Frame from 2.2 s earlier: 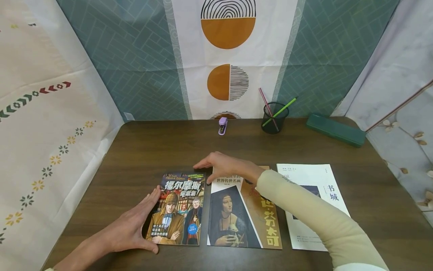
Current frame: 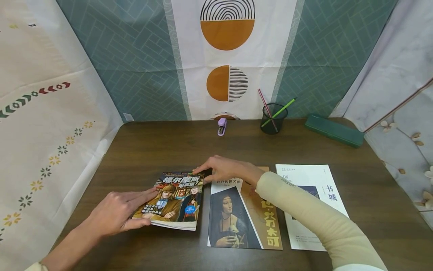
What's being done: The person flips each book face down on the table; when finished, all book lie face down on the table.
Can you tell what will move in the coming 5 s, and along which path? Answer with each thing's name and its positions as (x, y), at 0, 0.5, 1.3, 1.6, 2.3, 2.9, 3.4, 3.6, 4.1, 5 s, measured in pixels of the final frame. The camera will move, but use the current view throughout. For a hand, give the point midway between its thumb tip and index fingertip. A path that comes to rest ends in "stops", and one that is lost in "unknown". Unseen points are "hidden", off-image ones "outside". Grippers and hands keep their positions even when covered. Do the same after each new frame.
dark Sherlock Holmes book: (173, 197) (169, 190) (173, 173) (173, 170) (168, 166) (170, 167) (178, 176) (180, 178) (181, 183) (181, 187)
left hand: (152, 207) (149, 211) (144, 193) (140, 188) (132, 181) (136, 186) (151, 203) (155, 209) (159, 218) (161, 224)
right hand: (194, 178) (193, 172) (196, 162) (198, 159) (200, 149) (196, 138) (193, 141) (192, 143) (190, 147) (190, 155)

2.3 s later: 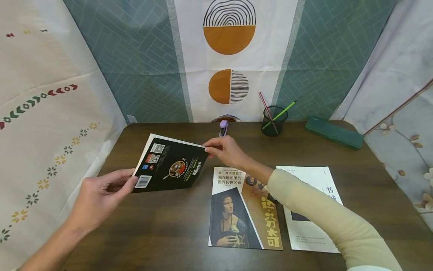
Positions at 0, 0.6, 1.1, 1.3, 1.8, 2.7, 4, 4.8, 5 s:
dark Sherlock Holmes book: (171, 166) (173, 167) (181, 176) (182, 178) (183, 183) (183, 187) stops
left hand: (136, 180) (139, 185) (154, 203) (157, 209) (161, 217) (163, 223) (156, 188) (158, 194) (159, 196)
right hand: (202, 150) (198, 139) (196, 142) (194, 144) (193, 148) (192, 156) (208, 175) stops

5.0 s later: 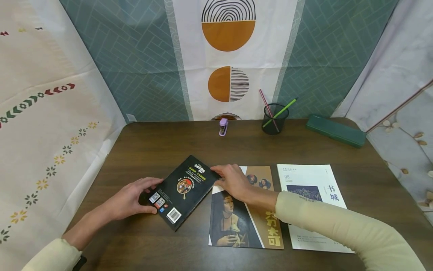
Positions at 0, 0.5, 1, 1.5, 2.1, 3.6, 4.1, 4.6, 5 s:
dark Sherlock Holmes book: (183, 189) (183, 190) (181, 193) (180, 198) (180, 200) (180, 203) stops
left hand: (159, 196) (160, 199) (158, 203) (158, 211) (157, 215) (157, 218) (174, 192) (209, 203) (219, 220)
right hand: (209, 175) (208, 174) (205, 172) (201, 174) (200, 175) (198, 176) (219, 168) (245, 170) (259, 171)

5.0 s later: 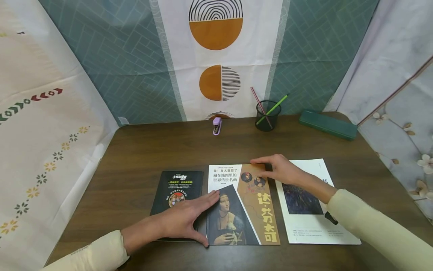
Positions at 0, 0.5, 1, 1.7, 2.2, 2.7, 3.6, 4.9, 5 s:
tan and white Da Vinci art book: (240, 203) (240, 203) (241, 203) (241, 201) (243, 192) (242, 186) (233, 170) (231, 154) (230, 154)
left hand: (214, 219) (214, 226) (214, 229) (213, 226) (207, 206) (203, 198) (190, 184) (181, 174) (181, 174)
right hand: (252, 169) (258, 170) (257, 172) (257, 173) (257, 173) (260, 168) (267, 164) (275, 147) (275, 144)

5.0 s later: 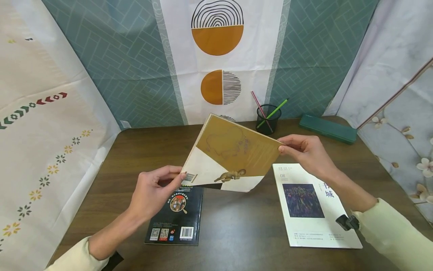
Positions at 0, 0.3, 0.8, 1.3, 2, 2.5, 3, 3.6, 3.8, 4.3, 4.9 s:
tan and white Da Vinci art book: (231, 157) (231, 159) (231, 164) (234, 168) (236, 178) (239, 187) (238, 189) (237, 191) stops
left hand: (183, 176) (184, 179) (189, 189) (196, 197) (206, 211) (213, 223) (216, 227) (221, 233) (221, 233) (221, 235) (221, 239)
right hand: (276, 147) (275, 142) (270, 134) (265, 130) (255, 132) (249, 138) (244, 142) (239, 145) (237, 147) (237, 149) (238, 152)

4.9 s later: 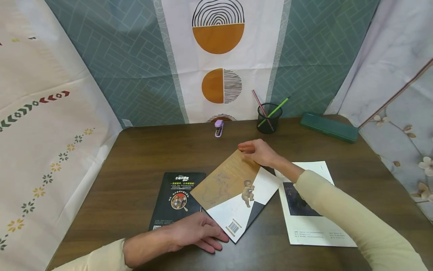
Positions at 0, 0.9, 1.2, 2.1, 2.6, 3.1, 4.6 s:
tan and white Da Vinci art book: (236, 192) (236, 192) (236, 192) (236, 192) (236, 194) (237, 197) (240, 200)
left hand: (221, 236) (198, 186) (194, 185) (199, 193) (202, 200) (204, 207) (211, 219)
right hand: (239, 151) (246, 168) (256, 176) (267, 183) (266, 181) (265, 180) (262, 176)

